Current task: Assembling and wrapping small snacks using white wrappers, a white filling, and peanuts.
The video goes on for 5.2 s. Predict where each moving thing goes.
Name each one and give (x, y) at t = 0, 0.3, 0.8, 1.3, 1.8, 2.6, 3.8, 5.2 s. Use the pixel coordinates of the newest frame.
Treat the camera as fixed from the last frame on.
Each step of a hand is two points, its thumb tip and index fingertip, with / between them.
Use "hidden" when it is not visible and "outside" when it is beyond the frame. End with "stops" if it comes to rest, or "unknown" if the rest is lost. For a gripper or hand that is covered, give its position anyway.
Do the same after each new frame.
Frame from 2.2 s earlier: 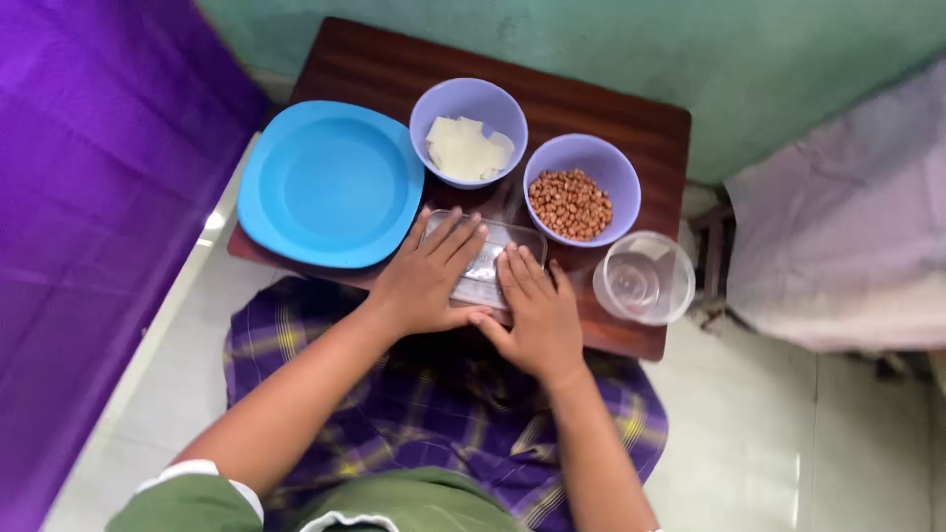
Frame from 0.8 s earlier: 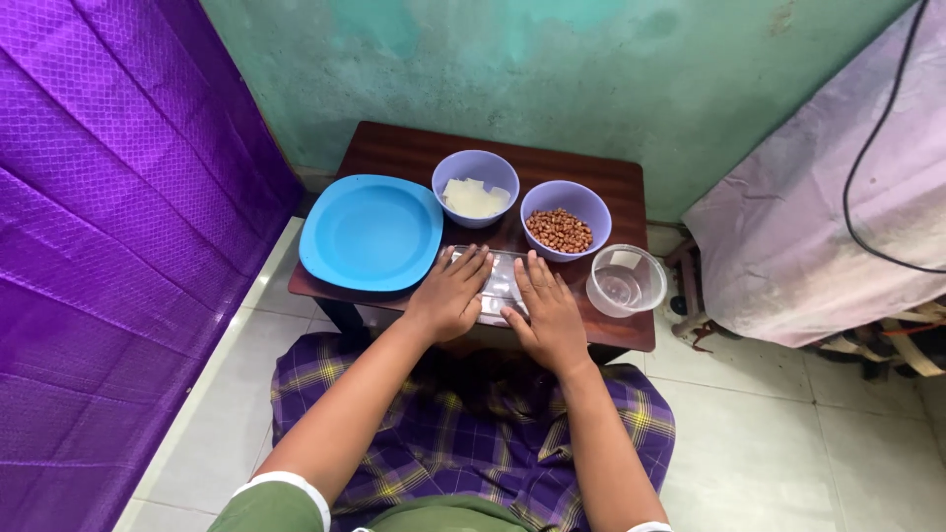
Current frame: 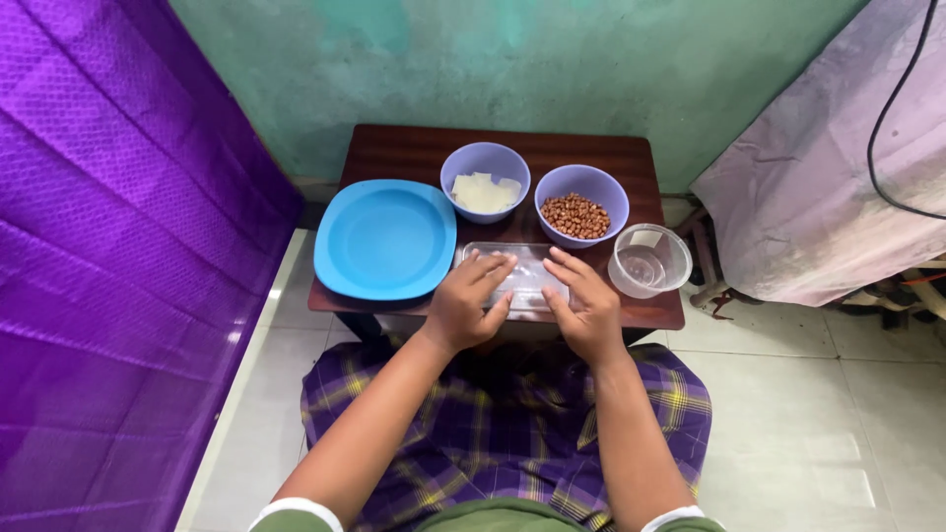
small white square wrapper: hidden hidden hidden (495, 179) (520, 260) (534, 273) stops
left hand: (511, 298)/(517, 264) (463, 203)/(479, 185) (476, 198)/(477, 189) (490, 188)/(489, 180) (516, 267)/(523, 257) (526, 275)/(531, 256) (525, 266)/(530, 260) (523, 273)/(530, 257)
right hand: (539, 288)/(542, 263) (507, 201)/(501, 188) (495, 182)/(491, 181) (495, 181)/(499, 175) (530, 261)/(531, 255) (542, 272)/(544, 263) stops

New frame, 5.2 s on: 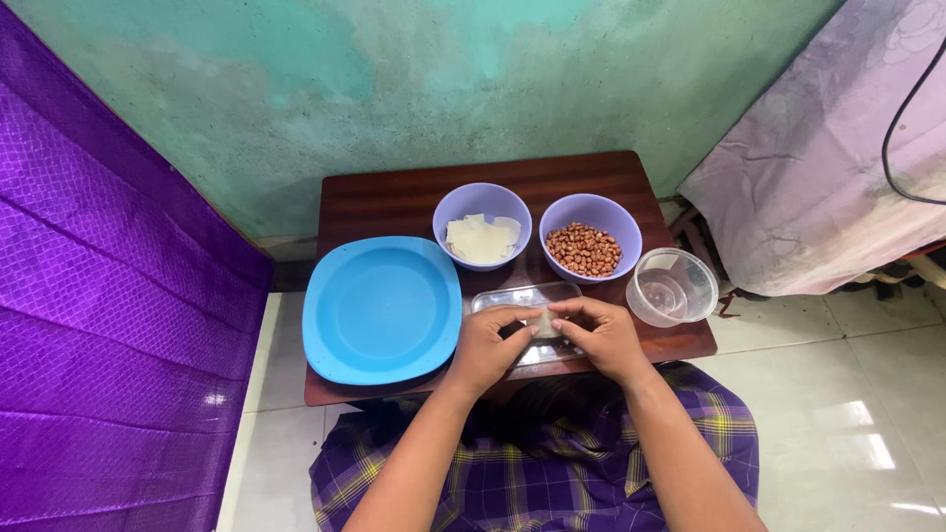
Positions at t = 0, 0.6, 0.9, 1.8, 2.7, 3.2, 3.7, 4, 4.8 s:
right hand: (551, 323)/(550, 307) (551, 325)/(551, 306) (551, 326)/(551, 304) (550, 330)/(550, 317) (559, 322)/(556, 316) (557, 316)/(557, 307) (558, 308)/(557, 299) stops

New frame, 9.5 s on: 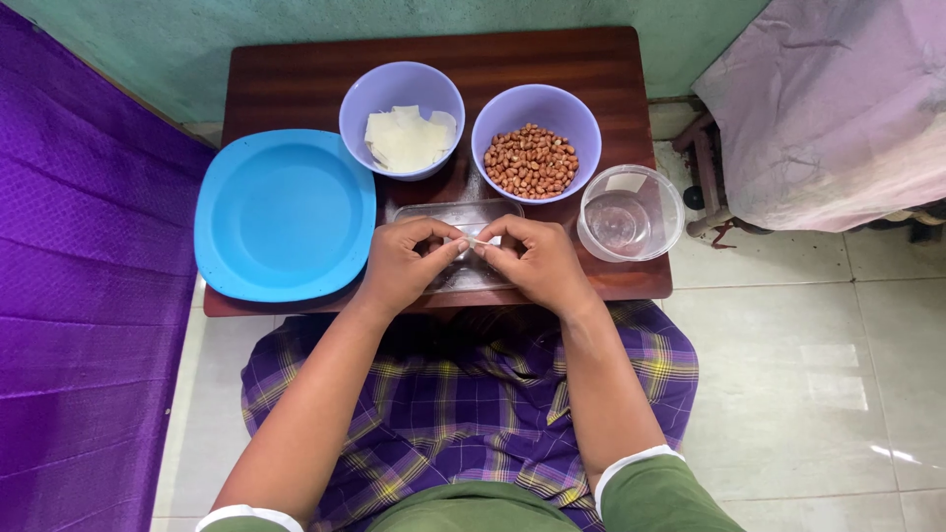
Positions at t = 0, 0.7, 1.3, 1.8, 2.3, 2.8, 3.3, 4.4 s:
left hand: (466, 244)/(464, 237) (473, 246)/(471, 228) (483, 255)/(474, 233) (482, 256)/(476, 235) (480, 257)/(478, 241) (480, 260)/(475, 240) stops
right hand: (482, 250)/(478, 241) (497, 252)/(493, 242) (498, 249)/(504, 227) (499, 244)/(502, 221) stops

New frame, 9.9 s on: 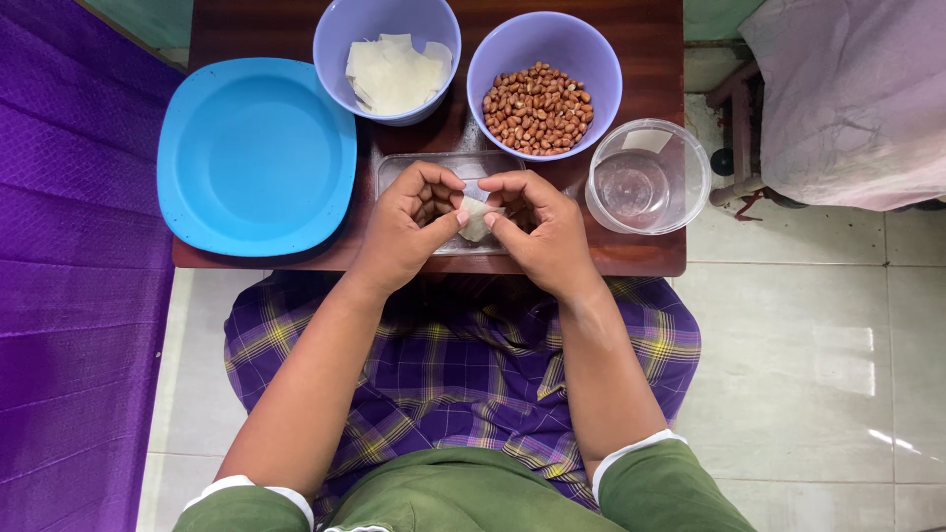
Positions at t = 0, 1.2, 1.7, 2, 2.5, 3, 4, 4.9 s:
small white square wrapper: (476, 217) (473, 219) (444, 208) stops
left hand: (468, 216)/(461, 185) (457, 216)/(474, 202) (451, 223)/(439, 193) (434, 222)/(439, 194) (438, 226)/(431, 196) stops
right hand: (483, 214)/(481, 184) (478, 214)/(475, 203) (459, 228)/(461, 206) (447, 232)/(451, 212) (446, 233)/(452, 207) (447, 231)/(457, 198) (445, 224)/(462, 221) (450, 222)/(465, 218)

